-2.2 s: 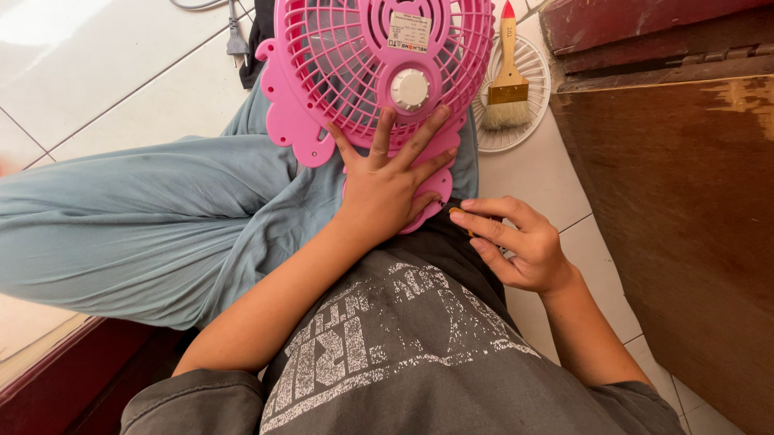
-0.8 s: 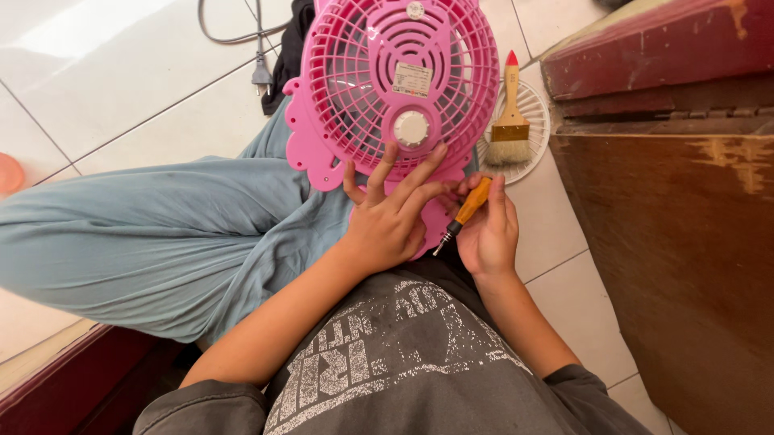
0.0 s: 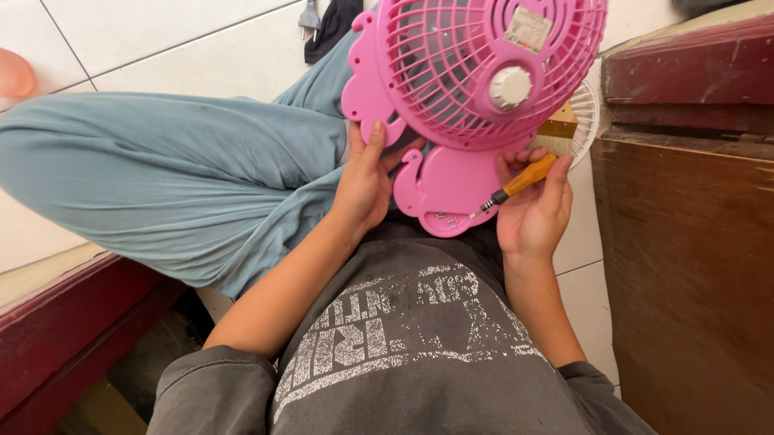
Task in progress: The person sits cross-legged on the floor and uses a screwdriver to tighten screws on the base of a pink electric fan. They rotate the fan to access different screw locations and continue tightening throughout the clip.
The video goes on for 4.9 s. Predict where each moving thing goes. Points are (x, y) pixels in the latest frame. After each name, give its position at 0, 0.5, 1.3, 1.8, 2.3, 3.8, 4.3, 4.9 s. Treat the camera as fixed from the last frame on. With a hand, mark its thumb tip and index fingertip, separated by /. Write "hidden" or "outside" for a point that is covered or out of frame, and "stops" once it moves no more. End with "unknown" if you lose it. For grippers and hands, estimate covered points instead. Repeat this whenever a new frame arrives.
pink electric fan: (474, 79) (484, 76) (482, 76) (487, 77) (489, 76) (488, 70) (494, 68) (495, 65)
orange and black screwdriver: (519, 184) (462, 210) (432, 219) (432, 220) (440, 219) (456, 215) (470, 170) (435, 155)
left hand: (377, 124)/(374, 99) (383, 117)/(377, 90) (409, 195)/(418, 143) (416, 194)/(415, 141) (418, 191)/(416, 140) (417, 193)/(416, 143) (419, 193)/(419, 140) (426, 171)/(429, 140)
right hand: (573, 162)/(538, 161) (490, 223)/(481, 195) (431, 243)/(437, 222) (431, 234)/(435, 228) (451, 230)/(455, 218) (456, 223)/(470, 202) (474, 183)/(493, 162) (434, 175)/(437, 146)

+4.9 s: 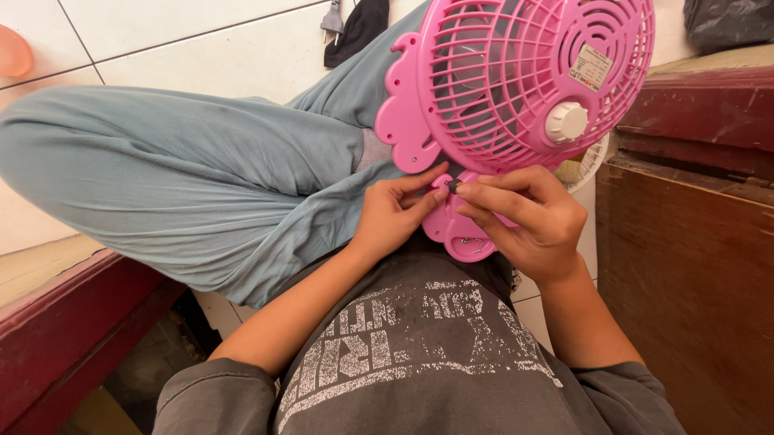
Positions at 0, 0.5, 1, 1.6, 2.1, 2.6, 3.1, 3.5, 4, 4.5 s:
orange and black screwdriver: (466, 190) (474, 204) (476, 187) (485, 206) (480, 204) (510, 194) (507, 193) (487, 224) (478, 206) (460, 199)
left hand: (443, 197)/(446, 166) (442, 195)/(444, 169) (444, 196)/(446, 170) (443, 193)/(443, 169) (444, 192)/(444, 166) (436, 194)/(435, 170) (385, 143)/(386, 122) (396, 149)/(392, 136) (404, 164)/(391, 142) (407, 166)/(394, 138)
right hand: (461, 208)/(469, 183) (472, 217)/(495, 196) (486, 205)/(492, 180) (471, 209)/(509, 203) (470, 212)/(490, 192) (540, 197)/(544, 182) (538, 199)/(542, 183) (504, 240)/(515, 218) (476, 221)/(498, 203) (452, 210)/(473, 190)

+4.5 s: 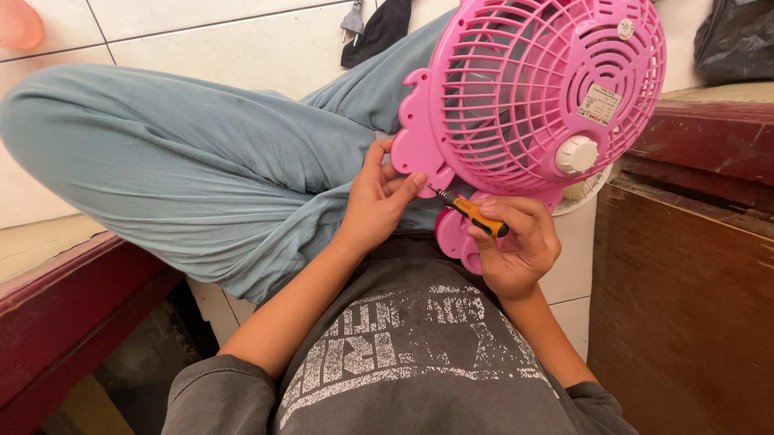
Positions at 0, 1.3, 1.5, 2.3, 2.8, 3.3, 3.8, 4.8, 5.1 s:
orange and black screwdriver: (473, 213) (450, 202) (456, 203) (455, 208) (455, 201) (458, 203) (461, 202) (452, 206) (463, 195)
right hand: (464, 222)/(486, 205) (464, 217)/(464, 192) (461, 216)/(469, 200) (457, 220)/(478, 206) (466, 218)/(470, 195) (455, 215)/(477, 202) (472, 216)/(482, 196) (459, 225)/(465, 205) (459, 206)/(486, 192)

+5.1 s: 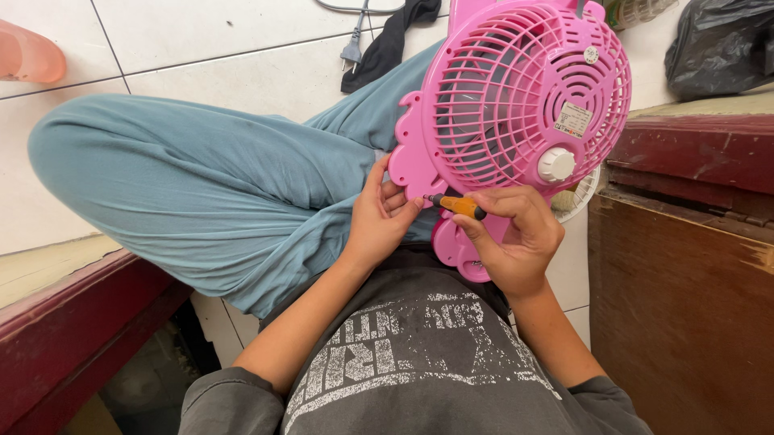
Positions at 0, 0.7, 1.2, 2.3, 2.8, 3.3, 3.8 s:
orange and black screwdriver: (458, 205) (446, 210) (458, 206) (449, 210) (452, 204) (452, 209) (502, 207)
left hand: (419, 198)/(400, 154) (418, 197)/(399, 153) (419, 197)/(401, 153) (418, 198)/(400, 154) (417, 195)/(401, 153) (418, 198)/(402, 153) (411, 187)/(387, 145)
right hand: (454, 216)/(480, 202) (453, 224)/(458, 209) (443, 214)/(483, 206) (437, 218)/(463, 206) (459, 216)/(462, 187) (439, 211)/(470, 215) (532, 212)/(537, 208)

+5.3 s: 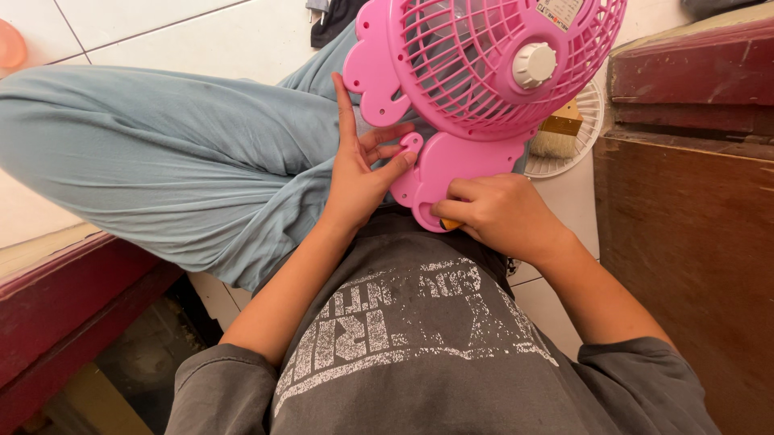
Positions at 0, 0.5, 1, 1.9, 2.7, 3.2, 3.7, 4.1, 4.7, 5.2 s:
pink electric fan: (486, 66) (486, 58) (478, 50) (491, 47) stops
orange and black screwdriver: (450, 224) (472, 213) (512, 168) (507, 160) (509, 157) (495, 158) (504, 159) (513, 189) (460, 211) (453, 211)
left hand: (413, 155)/(331, 83) (414, 159)/(402, 117) (419, 161)/(413, 115) (446, 170)/(425, 131) (447, 170)/(461, 124) (446, 174)/(464, 127) (446, 174)/(458, 127) (446, 164)/(429, 124) (441, 160)/(437, 137) (436, 159)/(432, 137)
right hand: (450, 218)/(446, 215) (454, 218)/(453, 205) (478, 173)/(481, 160) (481, 138)/(491, 127) (481, 139)/(495, 129) (480, 142)/(486, 124) (486, 137)/(495, 125) (482, 178)/(483, 167) (438, 206)/(441, 196) (433, 204)/(433, 190)

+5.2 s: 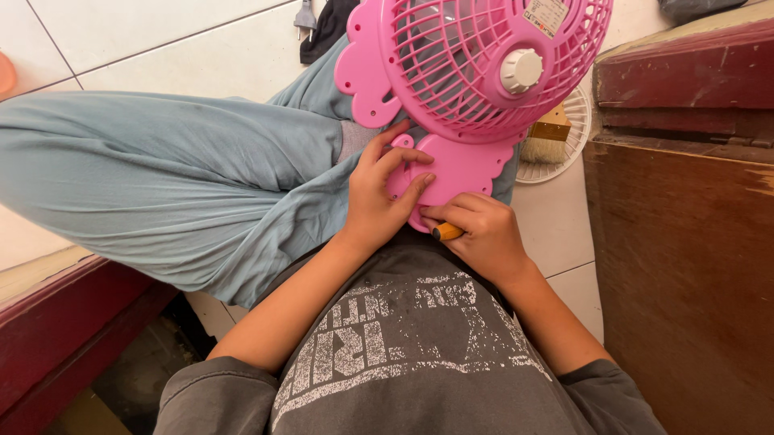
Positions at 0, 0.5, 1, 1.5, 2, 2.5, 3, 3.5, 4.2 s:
orange and black screwdriver: (447, 231) (483, 214) (486, 204) (505, 204) (468, 211) (452, 220) (448, 215) (436, 217) (446, 224)
left hand: (429, 180)/(424, 160) (431, 172)/(412, 139) (427, 182)/(405, 136) (426, 178)/(404, 134) (425, 176)/(403, 131) (424, 176)/(406, 134) (426, 178)/(407, 133) (425, 176)/(406, 137) (424, 176)/(394, 138)
right hand: (428, 224)/(427, 211) (451, 210)/(453, 199) (454, 204)/(457, 193) (513, 214)/(494, 179) (467, 220)/(478, 199) (440, 226)/(459, 208) (448, 228)/(453, 220) (444, 234)/(443, 225) (444, 232)/(462, 223)

